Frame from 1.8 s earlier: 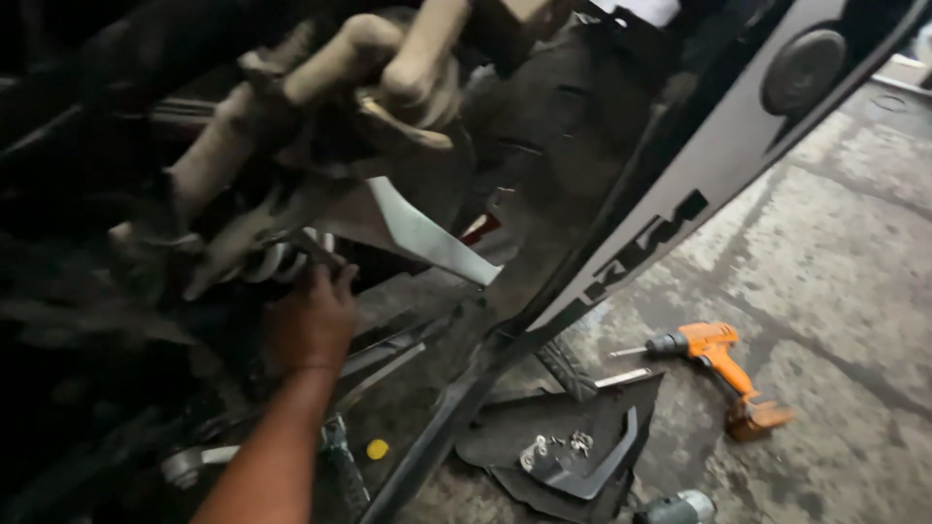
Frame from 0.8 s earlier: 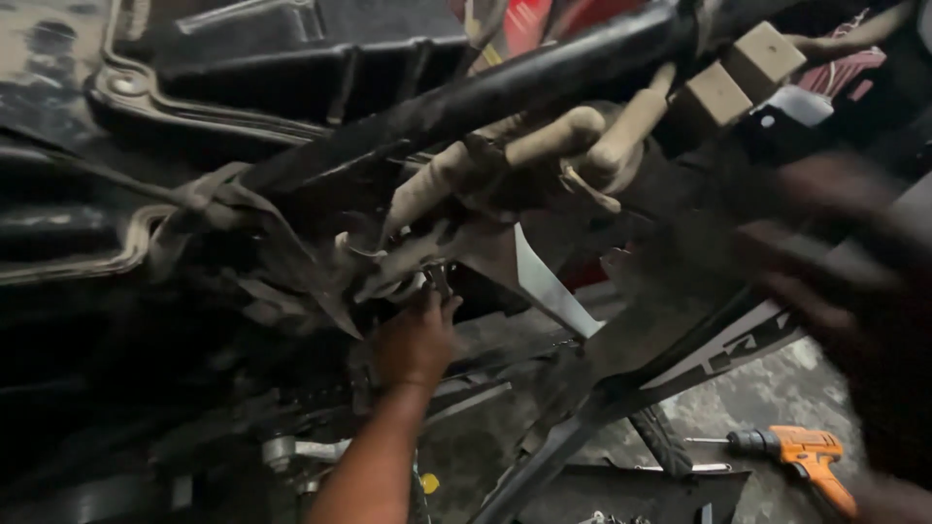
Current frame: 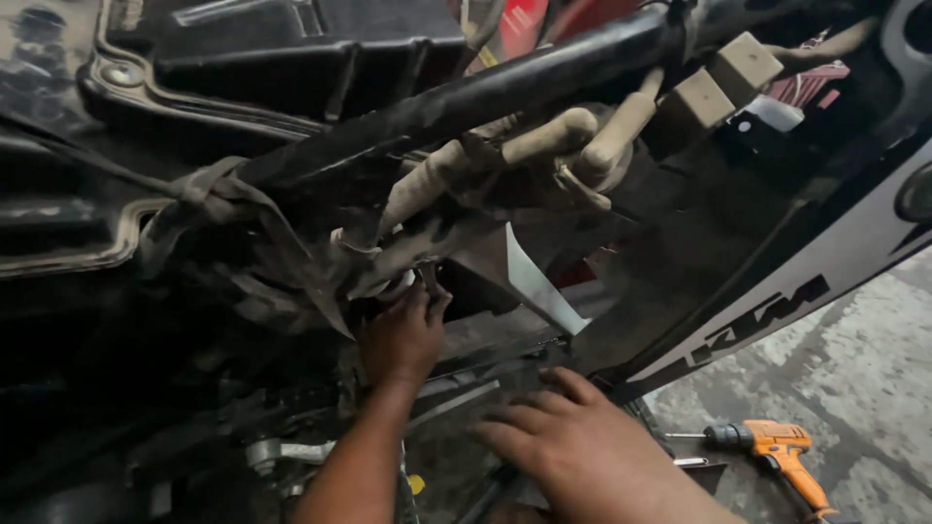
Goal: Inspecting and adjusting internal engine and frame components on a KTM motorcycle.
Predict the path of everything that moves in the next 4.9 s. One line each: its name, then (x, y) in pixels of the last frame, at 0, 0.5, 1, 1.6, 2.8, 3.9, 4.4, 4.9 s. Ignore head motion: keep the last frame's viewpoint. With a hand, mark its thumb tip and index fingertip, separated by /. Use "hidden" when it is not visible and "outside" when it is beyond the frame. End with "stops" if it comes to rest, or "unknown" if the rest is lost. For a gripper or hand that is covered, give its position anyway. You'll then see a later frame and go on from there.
right hand: (510, 502)/(479, 425) (526, 471)/(484, 436) (523, 465)/(483, 432) (518, 463)/(481, 433) (518, 468)/(479, 429) (517, 463)/(480, 428) (515, 461)/(476, 425) (474, 364)/(521, 273)

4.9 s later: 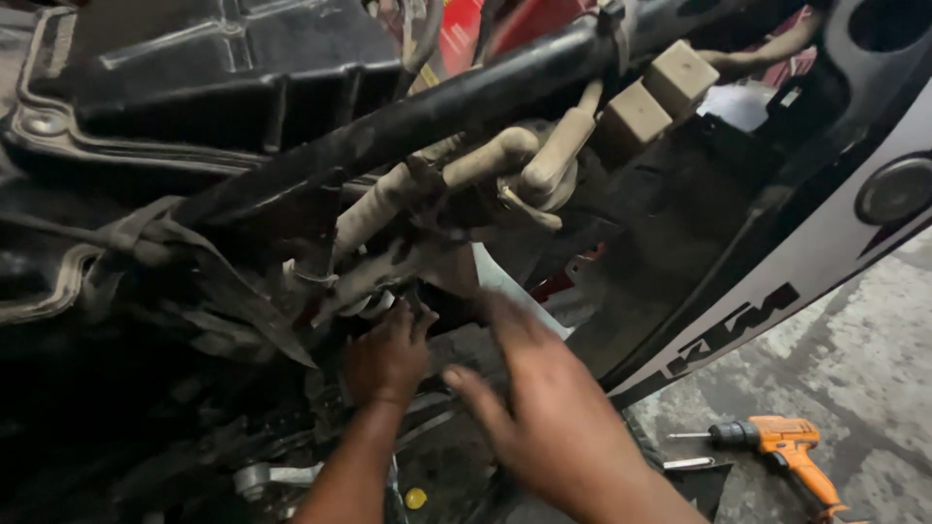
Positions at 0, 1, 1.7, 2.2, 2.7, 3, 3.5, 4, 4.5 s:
silver metal bracket: (492, 277) (456, 271) (459, 264) (438, 273) (451, 272) (452, 268) (446, 270) (457, 264) (457, 265)
left hand: (430, 315)/(412, 307) (424, 317)/(410, 309) (408, 323)/(398, 300) (391, 377)/(383, 348) (427, 314)/(406, 309) (424, 308)/(399, 298) (424, 305)/(406, 294) (436, 303)/(408, 301) (437, 305)/(412, 307)
right hand: (444, 389)/(490, 291) (437, 294)/(465, 267) (445, 296)/(480, 260) (437, 299)/(469, 259) (438, 299)/(474, 248) (439, 297)/(472, 251) (444, 295)/(469, 248) (451, 294)/(479, 239) (443, 288)/(477, 239)

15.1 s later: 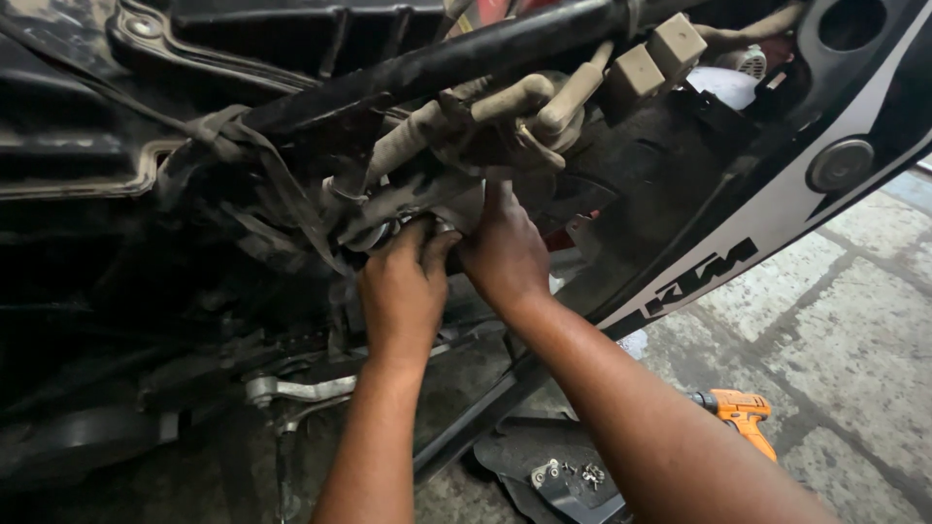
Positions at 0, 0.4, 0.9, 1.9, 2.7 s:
right hand: (453, 227)/(493, 163) (453, 231)/(492, 170) (454, 234)/(493, 168) (451, 234)/(496, 166) (456, 239)/(494, 183)

